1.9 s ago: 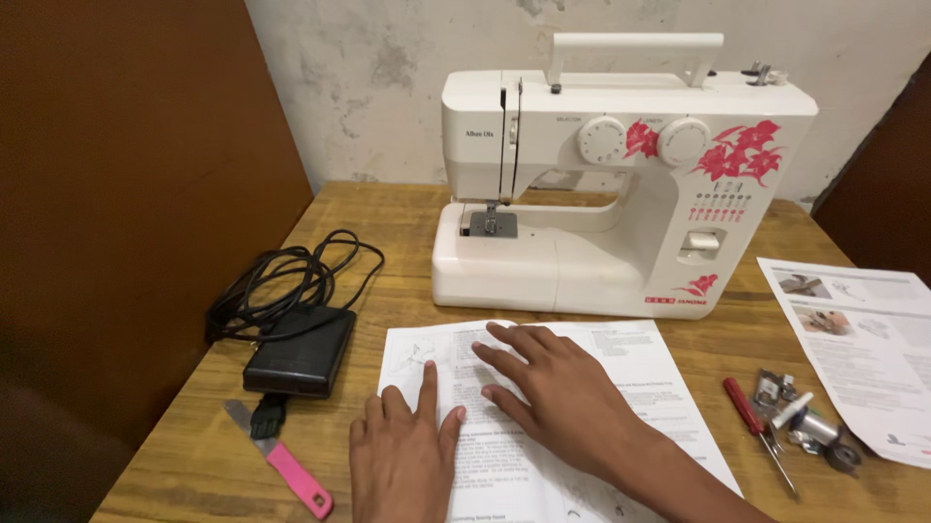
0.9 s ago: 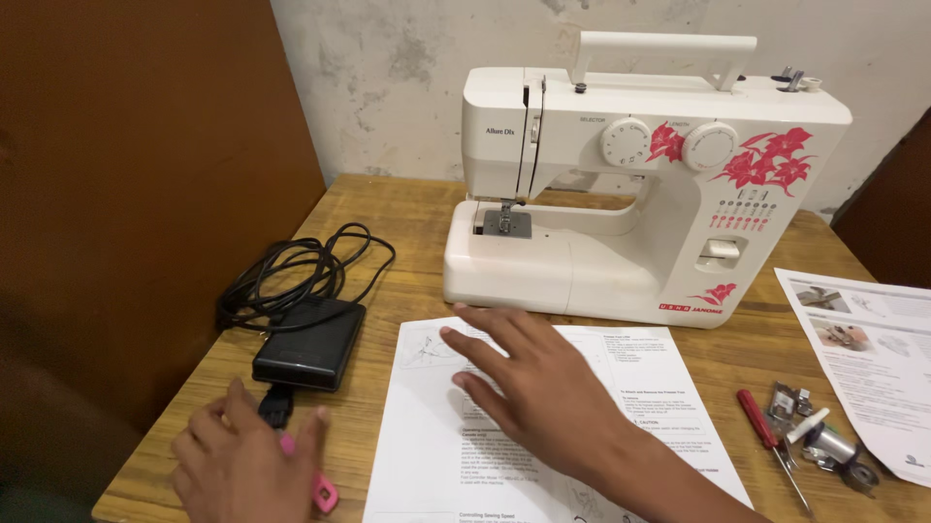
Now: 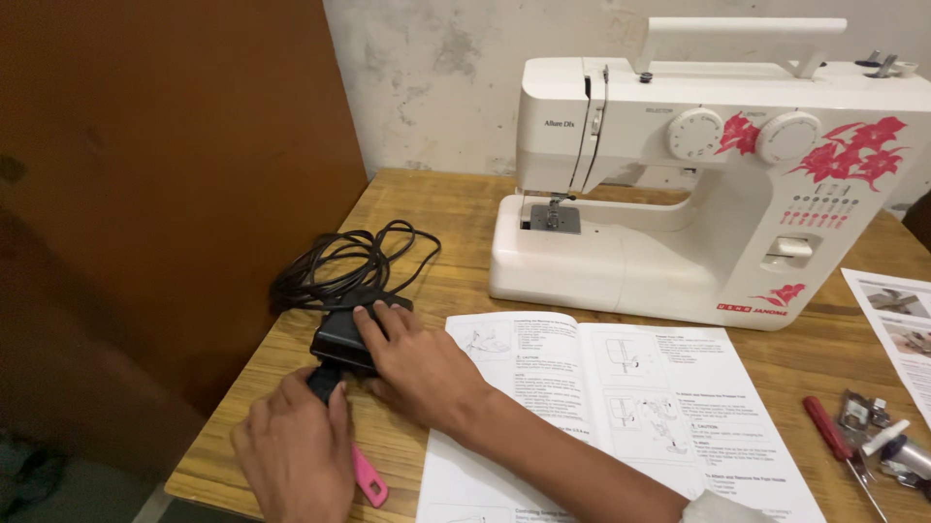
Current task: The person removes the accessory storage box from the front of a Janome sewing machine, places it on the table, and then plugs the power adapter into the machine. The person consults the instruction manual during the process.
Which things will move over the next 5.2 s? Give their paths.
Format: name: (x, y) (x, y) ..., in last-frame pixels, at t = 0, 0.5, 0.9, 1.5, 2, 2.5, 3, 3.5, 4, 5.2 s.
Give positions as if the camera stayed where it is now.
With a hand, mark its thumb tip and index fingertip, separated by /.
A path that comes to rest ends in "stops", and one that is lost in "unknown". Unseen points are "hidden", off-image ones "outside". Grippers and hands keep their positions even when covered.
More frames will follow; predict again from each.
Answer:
black foot pedal: (354, 331) (370, 320) (451, 261) (571, 170) (796, 127) outside (812, 298) (747, 367) (789, 416) (742, 417)
black power cord with plugs: (342, 269) (343, 267) (354, 268) (424, 240) (427, 218) (422, 207) (430, 216) (448, 239) (448, 239) (457, 248)
left hand: (341, 388)/(305, 373) (313, 372)/(277, 357) (293, 337)/(251, 326) (292, 338)/(254, 320) (298, 341)/(254, 339) (307, 365)/(282, 354) (324, 362)/(310, 337) (376, 345)/(358, 305) (599, 446)/(586, 347) (548, 316)/(561, 326)
right hand: (373, 390)/(367, 306) (391, 357)/(400, 294) (460, 310)/(476, 251) (602, 197)/(583, 177) (872, 166)/(783, 159) outside (860, 345)/(845, 288) (689, 394)/(705, 326) (712, 432)/(710, 344) (717, 409)/(682, 358)

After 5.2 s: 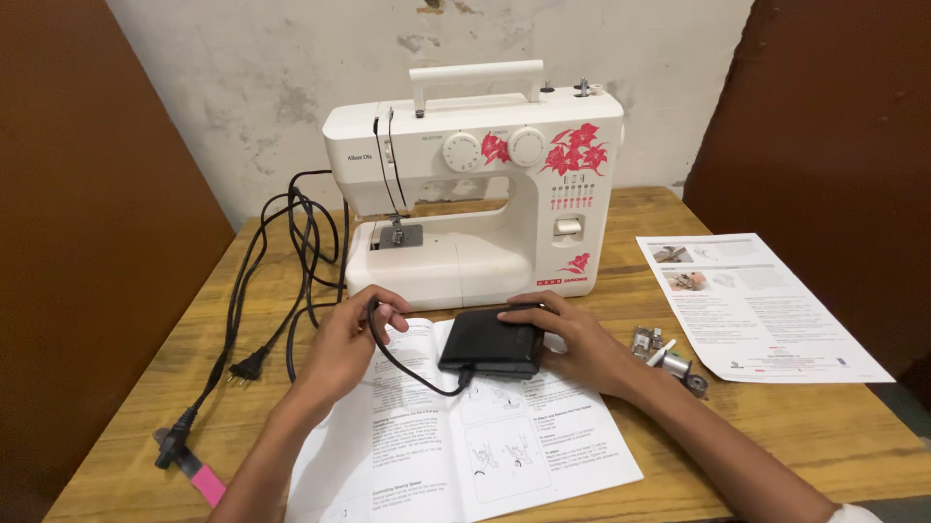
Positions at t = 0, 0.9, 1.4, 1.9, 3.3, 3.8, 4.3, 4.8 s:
black foot pedal: (493, 341) (482, 366) stops
black power cord with plugs: (303, 269) (305, 283) (299, 285) (304, 281) (305, 278) (323, 290) (324, 294) (309, 276)
left hand: (389, 310)/(404, 316) (397, 341)/(424, 292) (393, 352)/(414, 293) (364, 349)/(378, 321) (404, 316)/(385, 310) (314, 326)/(319, 313) (293, 295)/(285, 287) (246, 268)/(243, 264)
right hand: (539, 354)/(502, 319) (437, 364)/(432, 362) (407, 370)/(411, 354) (427, 341)/(432, 342) (421, 333)/(415, 324) (497, 275)/(483, 298) (563, 271)/(549, 295) (573, 278)/(565, 301)

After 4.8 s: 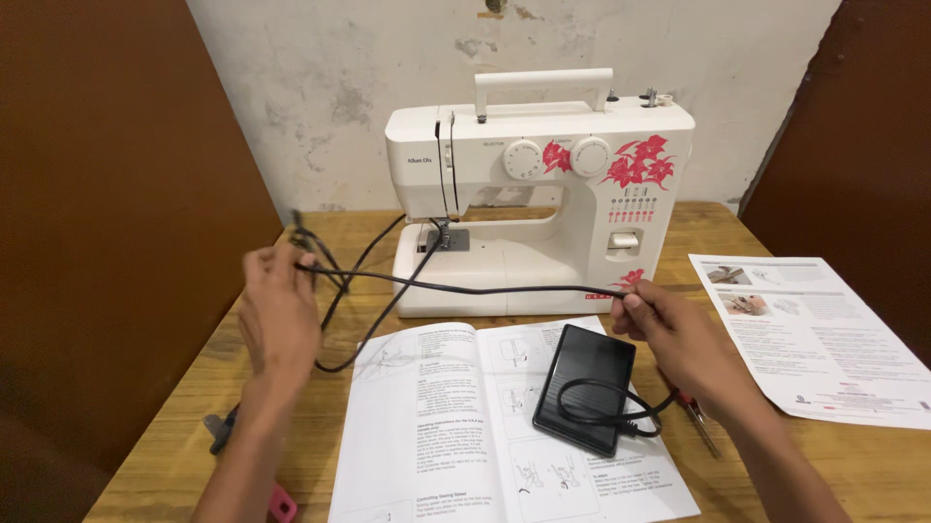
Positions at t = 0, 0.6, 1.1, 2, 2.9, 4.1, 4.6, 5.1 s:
black power cord with plugs: (364, 276) (358, 282) (431, 306) (445, 282) (379, 261) (450, 267) (437, 319) (415, 306)
left hand: (304, 265)/(302, 260) (312, 219)/(325, 198) (407, 285)/(431, 226) (391, 283)/(409, 259) (318, 207)/(336, 215) (406, 273)/(400, 251) (341, 250)/(336, 254) (200, 228)/(217, 249)
right hand: (632, 297)/(620, 320) (559, 321)/(555, 311) (421, 332)/(427, 309) (515, 311)/(514, 313) (535, 352)/(503, 330) (575, 271)/(566, 259) (608, 291)/(594, 296) (640, 288)/(630, 296)

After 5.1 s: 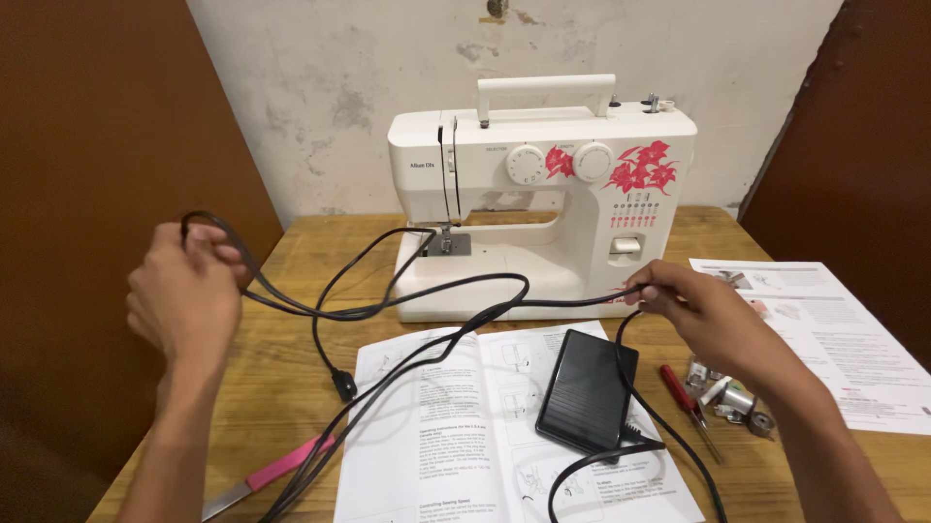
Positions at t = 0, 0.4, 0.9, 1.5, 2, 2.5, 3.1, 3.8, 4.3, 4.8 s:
black power cord with plugs: (415, 308) (408, 296) (415, 306) (414, 319) (439, 301) (447, 291) (397, 313) (413, 306) (424, 293) (409, 285)
left hand: (199, 230)/(216, 251) (166, 257)/(188, 262) (238, 296)/(254, 288) (253, 355)/(277, 310) (449, 339)/(431, 317) (433, 313)/(436, 290) (355, 250)/(365, 238) (437, 192)/(447, 182) (409, 101)/(437, 108) (272, 86)/(305, 98)
right hand: (638, 290)/(628, 298) (675, 300)/(669, 308) (642, 316)/(638, 310) (521, 325)/(514, 299) (498, 305)/(489, 294) (489, 300)/(474, 289) (497, 312)/(486, 307) (488, 356)/(488, 320) outside outside

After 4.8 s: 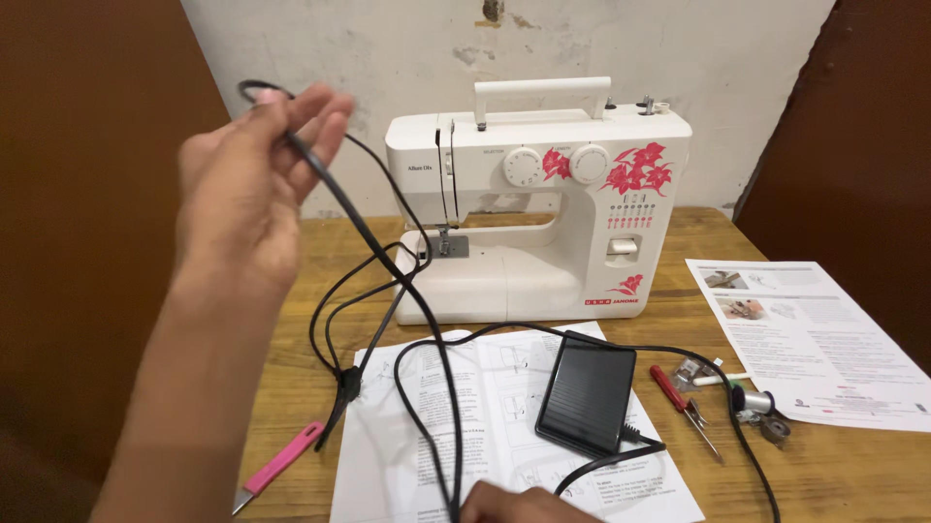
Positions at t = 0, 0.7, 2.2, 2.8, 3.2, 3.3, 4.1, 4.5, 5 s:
black power cord with plugs: (407, 288) (371, 335) (445, 381) (455, 390) (461, 395) (463, 396) (493, 410) (508, 420) (529, 428)
white sewing machine with pink flowers: (538, 205) (538, 205) (538, 205) (538, 205) (540, 203) (539, 202) (573, 195) (577, 189) (579, 188)
left hand: (269, 89)/(301, 102) (231, 257)/(231, 257) (439, 323)/(365, 280) (458, 304)/(374, 283) (455, 293)/(375, 267) (455, 292)/(373, 267) (436, 282)/(379, 270) (436, 284)/(392, 265) (438, 273)/(401, 254)
right hand: outside (622, 356)/(622, 342) (656, 276)/(650, 278) (633, 280)/(622, 285) (643, 287)/(628, 298) (643, 288)/(628, 302) (651, 308)/(623, 313) (651, 312)/(624, 321) (656, 325)/(625, 315)

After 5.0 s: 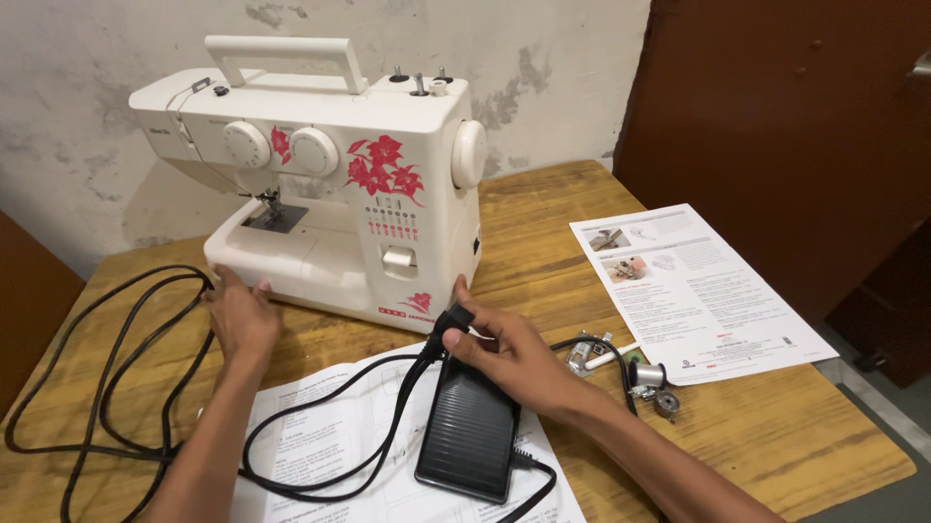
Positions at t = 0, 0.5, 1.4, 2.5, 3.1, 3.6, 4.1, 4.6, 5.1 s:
black power cord with plugs: (298, 487) (292, 478) (303, 437) (288, 381) (308, 386) (314, 413) (320, 420) (321, 427) (313, 440)
left hand: (263, 282)/(213, 265) (280, 293)/(258, 290) (461, 379)/(449, 377) (418, 353)/(413, 320) (424, 342)/(409, 326) (430, 353)/(416, 337) (430, 358)/(420, 333) (436, 358)/(408, 324) (429, 348)/(390, 323)
right hand: (453, 338)/(445, 318) (451, 322)/(441, 327) (559, 226)/(532, 237) (529, 216)/(525, 195) (514, 244)/(503, 224) (504, 246)/(499, 228) stops

